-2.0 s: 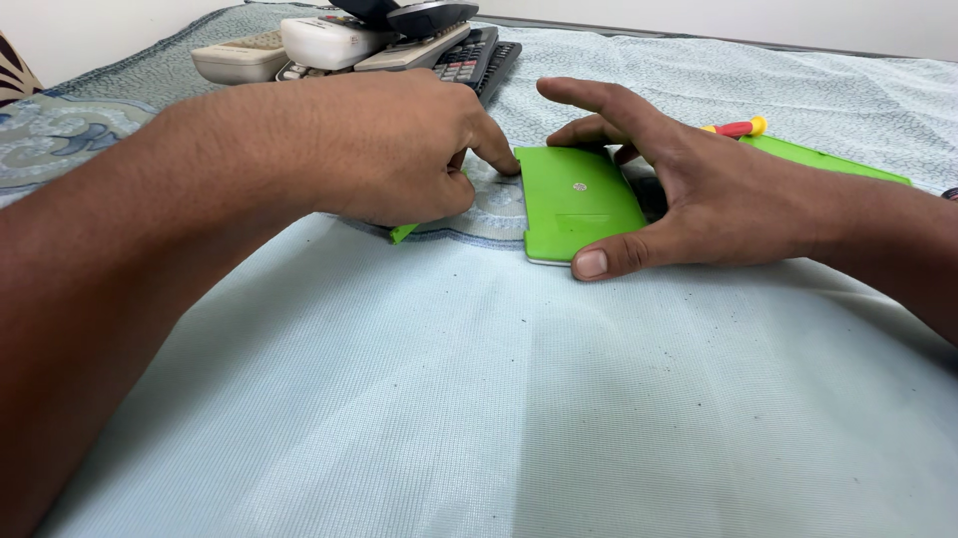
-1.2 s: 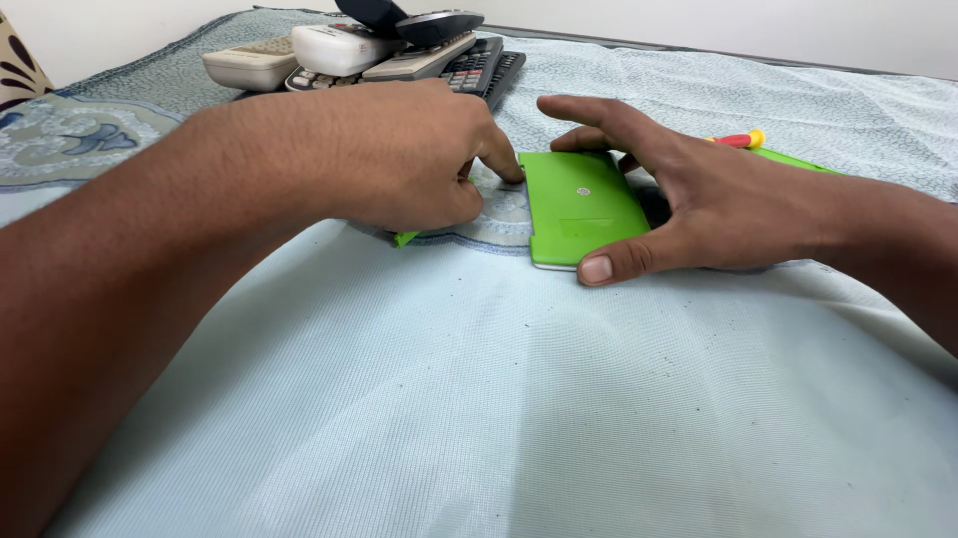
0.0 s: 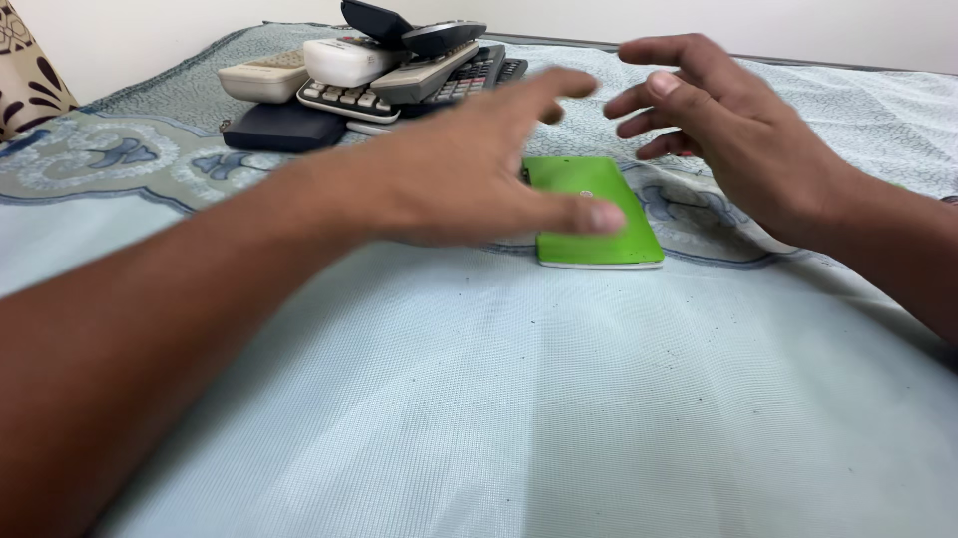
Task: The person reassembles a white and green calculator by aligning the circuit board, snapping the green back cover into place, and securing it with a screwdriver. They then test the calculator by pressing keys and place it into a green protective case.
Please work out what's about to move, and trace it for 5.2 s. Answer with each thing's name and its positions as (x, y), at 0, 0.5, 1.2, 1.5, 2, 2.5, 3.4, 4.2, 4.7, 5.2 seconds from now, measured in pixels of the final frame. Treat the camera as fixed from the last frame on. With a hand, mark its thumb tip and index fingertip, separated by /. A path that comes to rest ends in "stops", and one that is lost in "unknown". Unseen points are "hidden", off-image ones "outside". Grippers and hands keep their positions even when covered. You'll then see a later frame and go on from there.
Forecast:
white calculator with green back: (593, 209) (599, 204) (595, 189) (596, 189) (596, 187) (594, 182) (593, 194) stops
left hand: (604, 229)/(575, 84) (607, 277)/(598, 101) (603, 265)/(590, 88) (599, 263)/(590, 90) (601, 260)/(590, 89) (600, 241)/(578, 76) (602, 256)/(596, 158) (601, 261)/(597, 165) (603, 266)/(602, 168) (599, 270)/(605, 167)
right hand: (660, 85)/(629, 59) (645, 138)/(630, 118) (645, 162)/(629, 105) (632, 172)/(626, 111) (622, 174)/(626, 110) (619, 174)/(630, 108) (655, 125)/(636, 105) (638, 159)/(619, 125) (624, 171)/(610, 133) (656, 152)/(642, 127)

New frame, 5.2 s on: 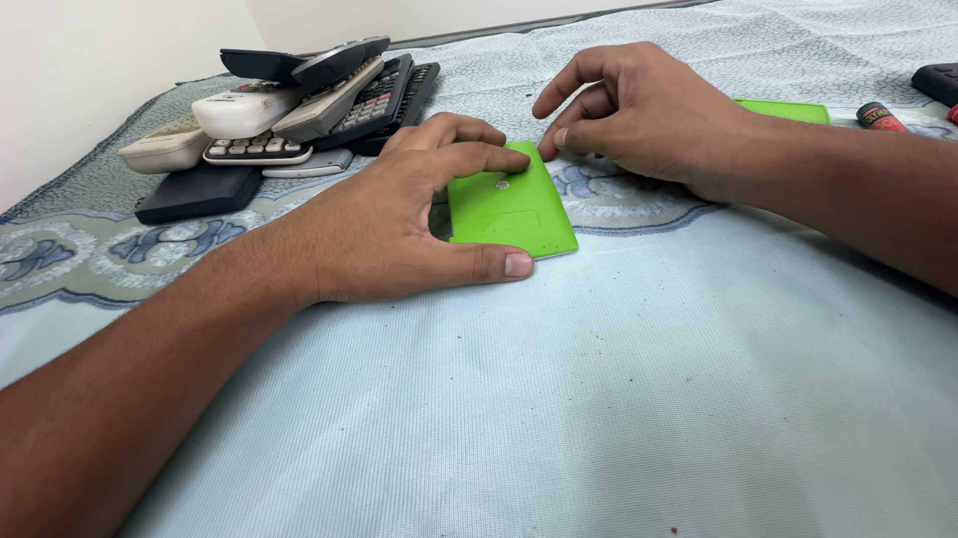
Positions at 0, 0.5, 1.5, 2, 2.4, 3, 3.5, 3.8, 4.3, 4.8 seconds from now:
left hand: (522, 275)/(514, 166) (522, 276)/(514, 170) (513, 278)/(517, 177) (508, 274)/(516, 168) (511, 277)/(519, 172) (510, 281)/(516, 180) (507, 279)/(513, 182) (508, 280)/(511, 180) (507, 276)/(511, 162) (522, 282)/(497, 68)
right hand: (562, 139)/(546, 117) (547, 149)/(533, 141) (555, 152)/(538, 142) (574, 143)/(553, 147) (567, 150)/(547, 148) (599, 138)/(546, 148) (632, 191)/(557, 189) (640, 215)/(570, 217) (599, 199)/(558, 212) (549, 287)/(494, 135)

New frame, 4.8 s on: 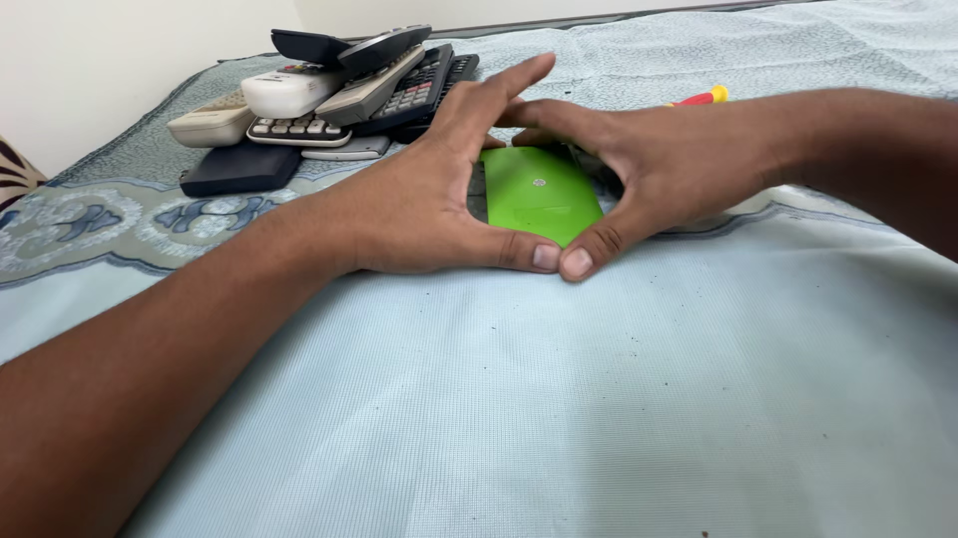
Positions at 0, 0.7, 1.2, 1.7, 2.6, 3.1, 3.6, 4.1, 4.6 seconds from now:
white calculator with green back: (542, 199) (554, 177) (553, 166) (556, 158) (558, 159) (557, 164) (558, 164) (558, 165) (560, 188)
thin green hinge strip: hidden (429, 207) (441, 149) (484, 145) (496, 154) (497, 155) (498, 157) (499, 158) (500, 182)
left hand: (552, 273)/(544, 58) (443, 166)/(391, 174) (452, 124)/(451, 142) (488, 129)/(490, 146) (501, 135)/(503, 156) (499, 129)/(503, 150) (505, 129)/(500, 154) (504, 131)/(499, 158) (502, 158)/(486, 177)
right hand: (577, 282)/(531, 128) (582, 258)/(532, 65) (580, 250)/(544, 43) (576, 252)/(549, 35) (584, 253)/(531, 97) (582, 252)/(531, 111) (582, 253)/(531, 107) (584, 251)/(535, 118) (580, 243)/(531, 154)

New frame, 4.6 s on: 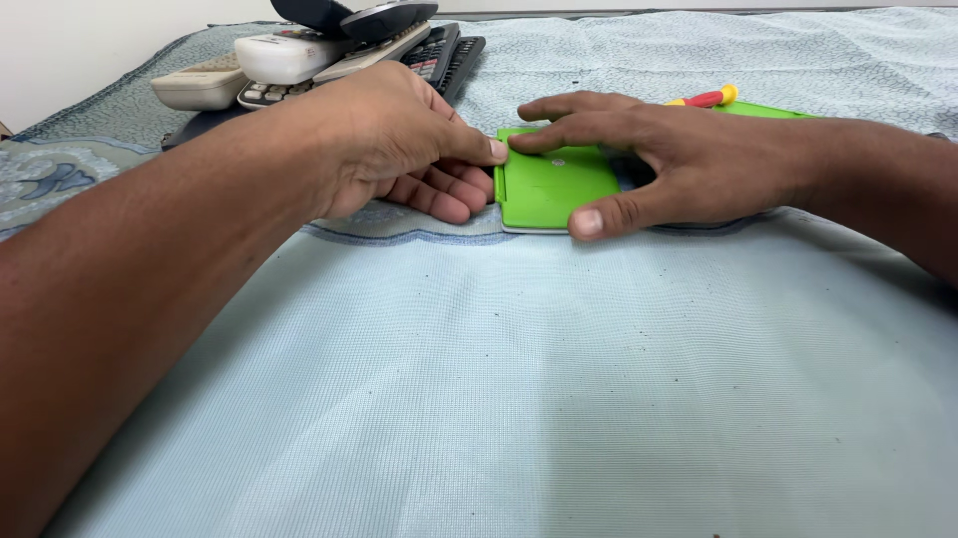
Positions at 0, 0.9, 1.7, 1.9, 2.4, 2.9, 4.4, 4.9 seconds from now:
white calculator with green back: (560, 181) (564, 182) (567, 183) (566, 176) (579, 180) (581, 173) (579, 126) (538, 131)
thin green hinge strip: (500, 170) (501, 183) (505, 186) (504, 179) (526, 188) (541, 189) (575, 55) (548, 67)
left hand: (504, 145)/(486, 165) (495, 159)/(484, 177) (519, 196)/(503, 150) (504, 164)/(504, 138) (486, 169)/(505, 140) (494, 185)/(502, 155) (497, 50)/(498, 71) (471, 46)/(477, 70)
right hand: (577, 237)/(532, 145) (521, 222)/(517, 145) (526, 230)/(535, 150) (535, 216)/(521, 135) (560, 226)/(549, 167) (604, 221)/(564, 156) (655, 35)/(628, 74) (642, 62)/(619, 95)

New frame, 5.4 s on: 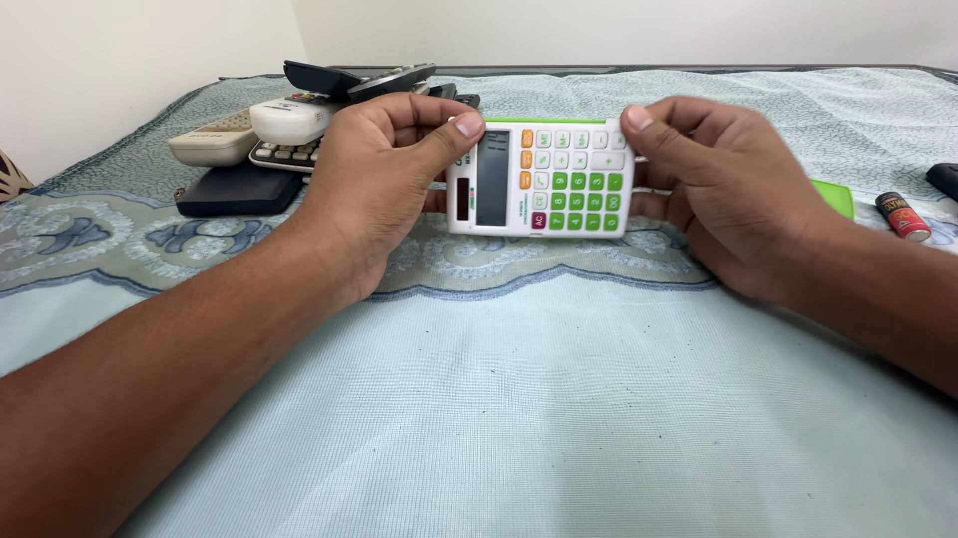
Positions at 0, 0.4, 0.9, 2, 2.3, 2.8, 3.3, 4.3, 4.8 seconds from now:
white calculator with green back: (539, 178) (547, 203) (541, 209) (516, 151) (510, 134) (525, 142) (560, 137) (539, 158) (494, 172)
thin green hinge strip: (545, 120) (555, 141) (546, 143) hidden hidden hidden hidden (597, 157) (548, 175)
left hand: (476, 118)/(479, 128) (523, 132)/(490, 99) (533, 153)/(498, 100) (498, 168)/(498, 162) (480, 135)/(460, 123) (489, 113)/(467, 69) (529, 120)/(499, 37) (501, 136)/(484, 73) (475, 110)/(454, 83)
right hand: (632, 109)/(613, 141) (599, 138)/(585, 155) (590, 135)/(577, 164) (611, 148)/(576, 162) (594, 165)/(583, 144) (591, 138)/(549, 145) (595, 131)/(565, 132) (603, 140)/(573, 140) (697, 112)/(681, 106)

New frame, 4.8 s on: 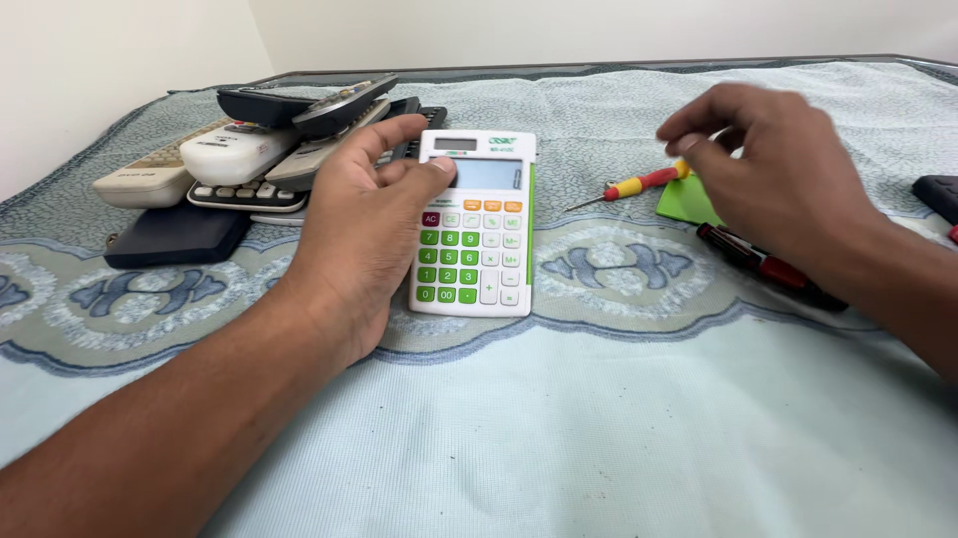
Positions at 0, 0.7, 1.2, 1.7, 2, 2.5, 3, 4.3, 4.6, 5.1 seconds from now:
white calculator with green back: (473, 223) (492, 164) (579, 243) (560, 257) (570, 264) (567, 283) (566, 284) (598, 274) stops
thin green hinge strip: (531, 224) (552, 235) (569, 244) (604, 279) (598, 299) (581, 321) (580, 322) (622, 311) stops
red and yellow screwdriver: (635, 185) (635, 185) (635, 185) (635, 185) (635, 185) (635, 185) (635, 185) (621, 100) (620, 124) (614, 155)
left hand: (446, 163)/(424, 126) (456, 127)/(449, 83) (531, 244)/(545, 221) (503, 290)/(496, 204) (529, 342)/(519, 183) (530, 330)/(534, 189) (525, 316)/(528, 199) (534, 270)/(536, 226) (517, 257)/(533, 230) (518, 288)/(509, 276)
right hand: (688, 143)/(670, 134) (633, 183)/(644, 189) (635, 138)/(622, 147) (586, 189)/(587, 188) (594, 200)/(598, 194) (525, 273)/(522, 265) (523, 277)/(520, 271) (650, 125)/(649, 103) (657, 109)/(653, 74) (637, 130)/(658, 55)

